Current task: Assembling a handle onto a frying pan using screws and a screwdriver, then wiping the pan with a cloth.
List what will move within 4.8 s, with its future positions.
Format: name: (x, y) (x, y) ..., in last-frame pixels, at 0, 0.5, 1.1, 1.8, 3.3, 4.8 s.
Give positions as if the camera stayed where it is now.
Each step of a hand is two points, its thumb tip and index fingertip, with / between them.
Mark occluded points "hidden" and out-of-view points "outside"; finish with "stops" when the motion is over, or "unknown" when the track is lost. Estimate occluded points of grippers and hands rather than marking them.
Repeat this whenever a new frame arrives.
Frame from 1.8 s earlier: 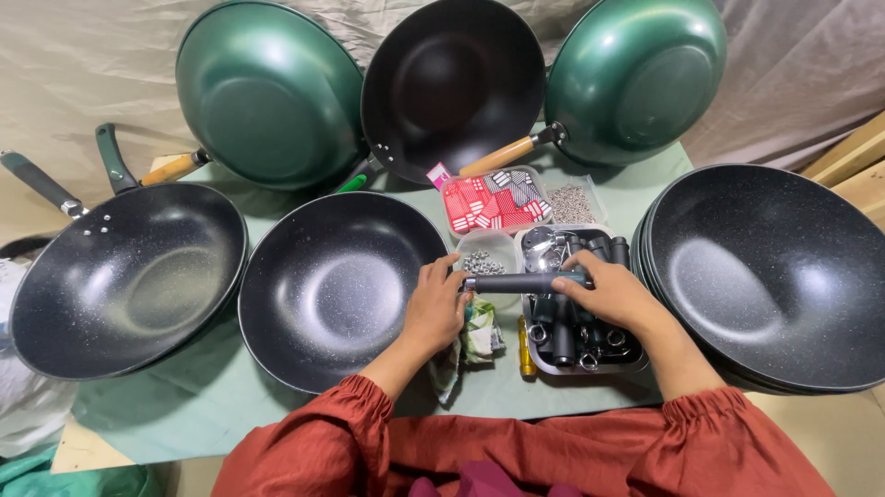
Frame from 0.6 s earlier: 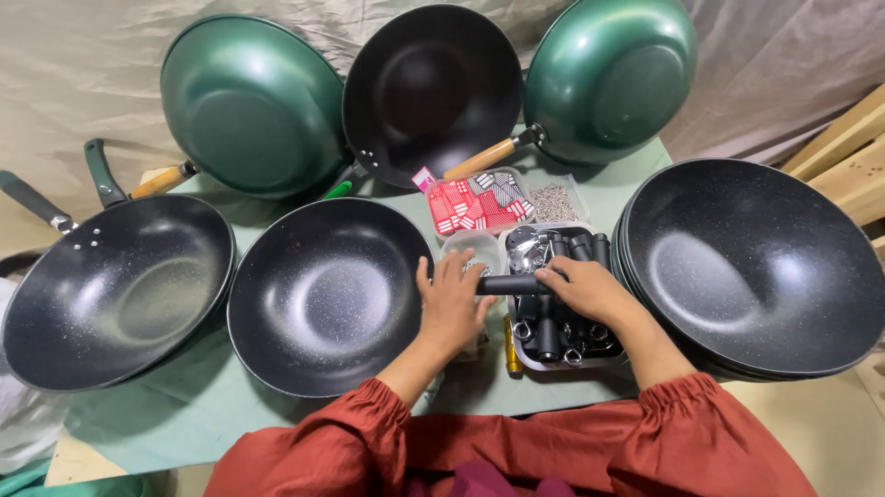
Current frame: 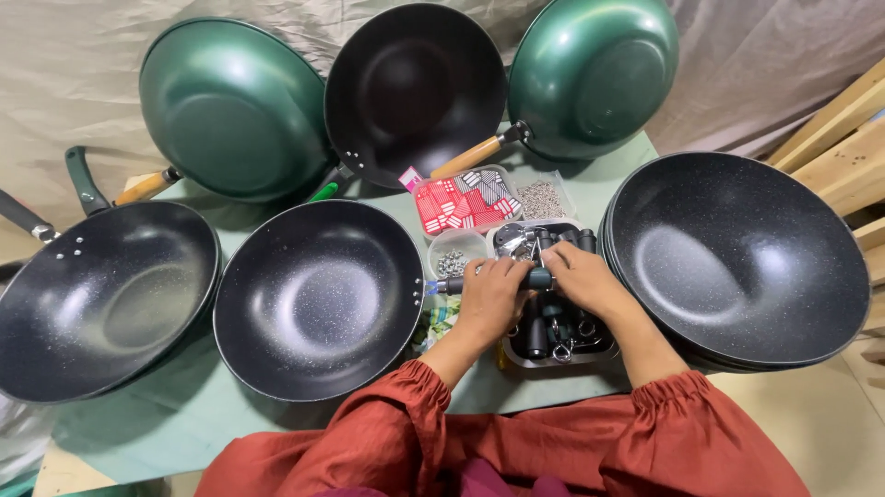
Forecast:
black and teal pan handle: (492, 282) (492, 263) stops
left hand: (534, 295)/(530, 262) (529, 271)/(520, 242) (529, 265)/(519, 239) (527, 265)/(518, 239) (528, 268)/(519, 241) (425, 295)/(413, 273)
right hand: (543, 256)/(541, 262) (561, 244)/(563, 248) (558, 238)/(546, 240) (554, 236)/(544, 239) (558, 240)/(552, 235) (552, 249)/(550, 242)

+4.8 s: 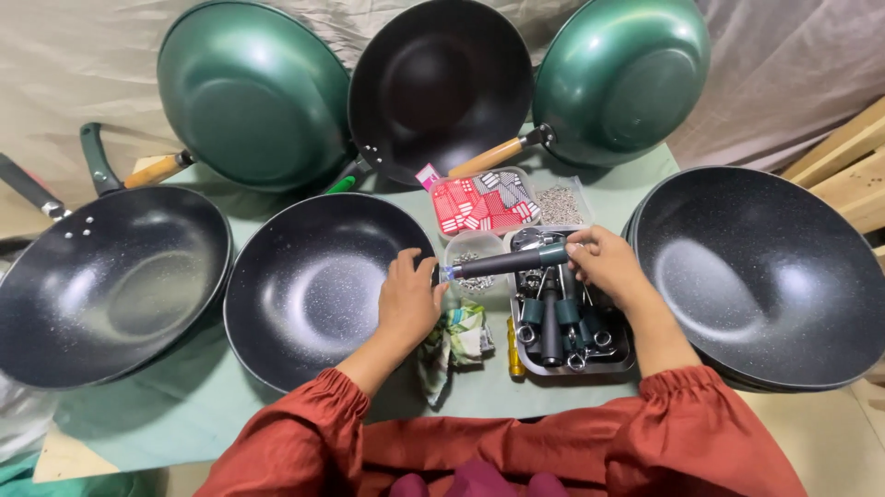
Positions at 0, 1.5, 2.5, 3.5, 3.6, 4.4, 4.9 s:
right hand: (573, 248)/(571, 241) (576, 250)/(570, 252) (572, 252)/(570, 258) (570, 246)/(568, 245) (573, 245)/(572, 240) (573, 250)/(570, 260) (569, 256)/(571, 246)

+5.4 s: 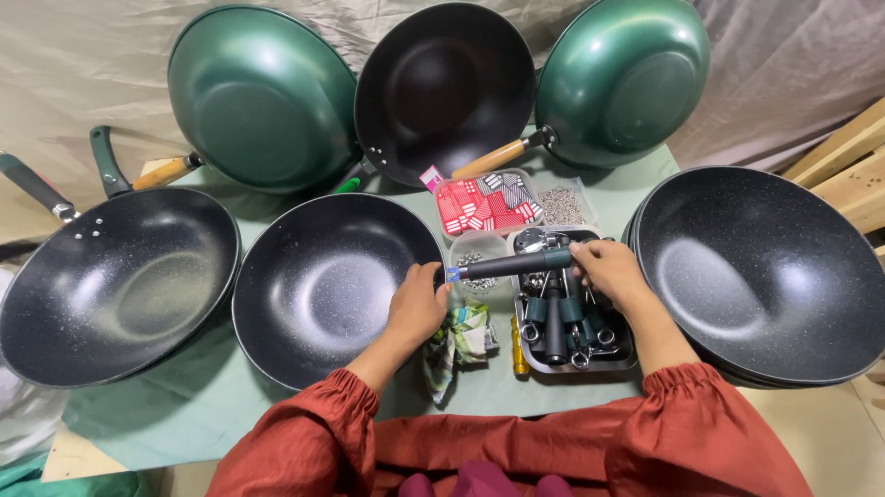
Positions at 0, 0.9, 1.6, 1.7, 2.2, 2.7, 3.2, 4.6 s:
right hand: (575, 248)/(572, 259) (579, 252)/(574, 260) (575, 266)/(575, 239) (577, 269)/(574, 242) (579, 253)/(573, 254) (578, 248)/(572, 260) (576, 250)/(574, 269) (546, 247)/(568, 240)

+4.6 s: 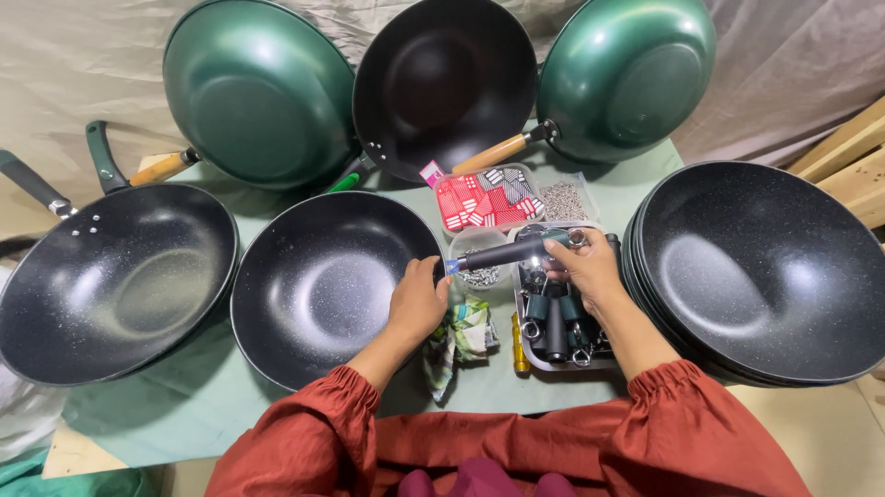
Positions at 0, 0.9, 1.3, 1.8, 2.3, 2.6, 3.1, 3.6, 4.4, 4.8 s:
black and teal pan handle: (510, 253) (510, 258) (535, 285) stops
small metal bead chain: hidden hidden hidden hidden hidden hidden hidden (576, 164) (512, 185) (513, 177)
left hand: (448, 278)/(435, 262) (445, 282)/(433, 264) (445, 279)/(435, 265) (511, 205)/(513, 201) (561, 199)/(560, 202) (560, 203)/(555, 204) (553, 211)/(559, 202) (570, 183)/(572, 175) (496, 196)/(496, 187) (503, 187)/(500, 185)
right hand: (549, 241)/(571, 234) (570, 227)/(566, 235) (572, 251)/(572, 252) (593, 180)/(589, 173) (571, 193)/(573, 197) (574, 189)/(575, 194) (579, 189)/(581, 191) (584, 160)/(583, 160) (515, 181)/(516, 178) (519, 167)/(519, 164)

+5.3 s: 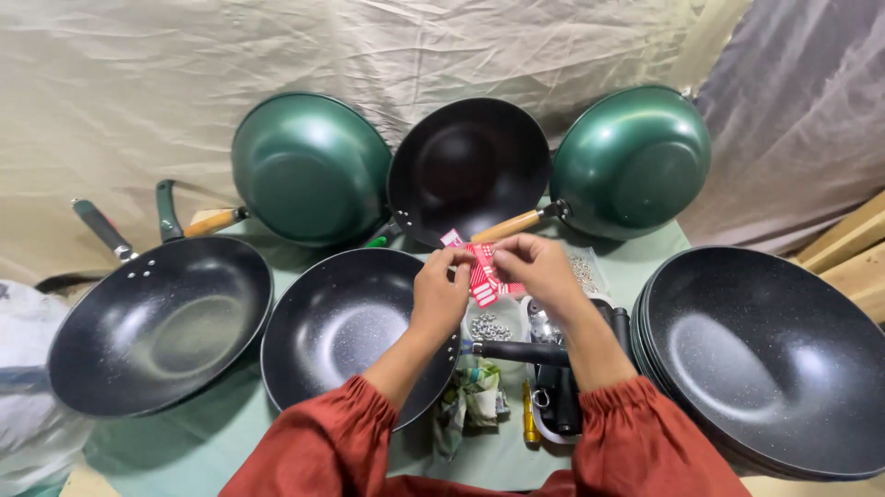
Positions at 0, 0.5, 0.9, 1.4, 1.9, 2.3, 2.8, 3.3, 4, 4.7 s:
red and white patterned tag: (483, 279) (448, 338) (444, 353) (445, 354) (447, 357) (453, 365) (455, 370) (448, 359) (438, 349) (448, 361)
small metal bead chain: (492, 254) hidden hidden hidden hidden (467, 312) (492, 312) (462, 319) (454, 337) (461, 324)
left hand: (466, 267)/(474, 261) (438, 330)/(443, 321) (436, 326)/(442, 326) (437, 327)/(443, 331) (438, 333)/(445, 336) (451, 349)/(454, 346) (454, 349)/(457, 353) (445, 338)/(447, 343) (433, 330)/(437, 333) (446, 350)/(446, 322)
right hand: (494, 254)/(492, 250) (441, 325)/(437, 319) (436, 330)/(427, 322) (445, 325)/(438, 317) (441, 332)/(439, 323) (471, 308)/(468, 305) (500, 289)/(500, 288) (463, 322)/(465, 311) (463, 341)/(457, 337) (471, 324)/(465, 320)

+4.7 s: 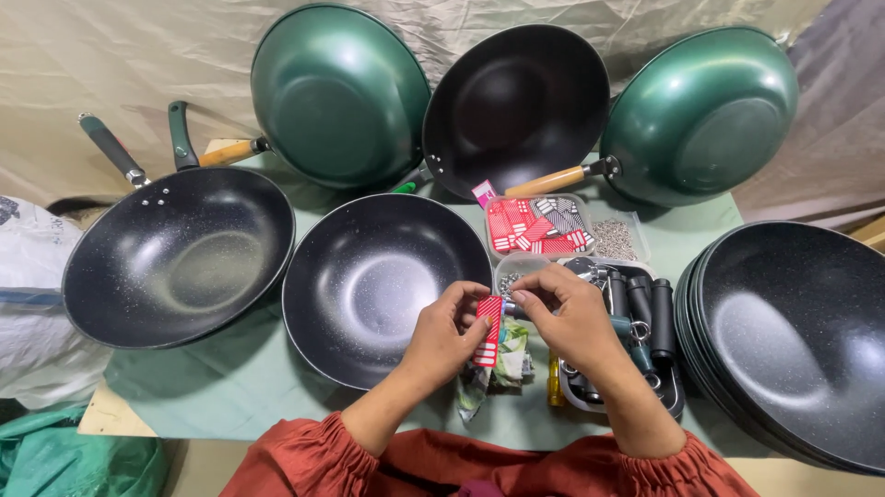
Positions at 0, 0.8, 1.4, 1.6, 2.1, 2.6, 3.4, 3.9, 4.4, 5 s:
right hand: (517, 295)/(511, 291) (513, 301)/(505, 297) (513, 301)/(506, 296) (513, 303)/(506, 298) (513, 301)/(506, 296) (513, 302)/(505, 297) (511, 305)/(505, 301) (509, 310)/(504, 304) (509, 306)/(503, 302) (513, 312)/(505, 308)

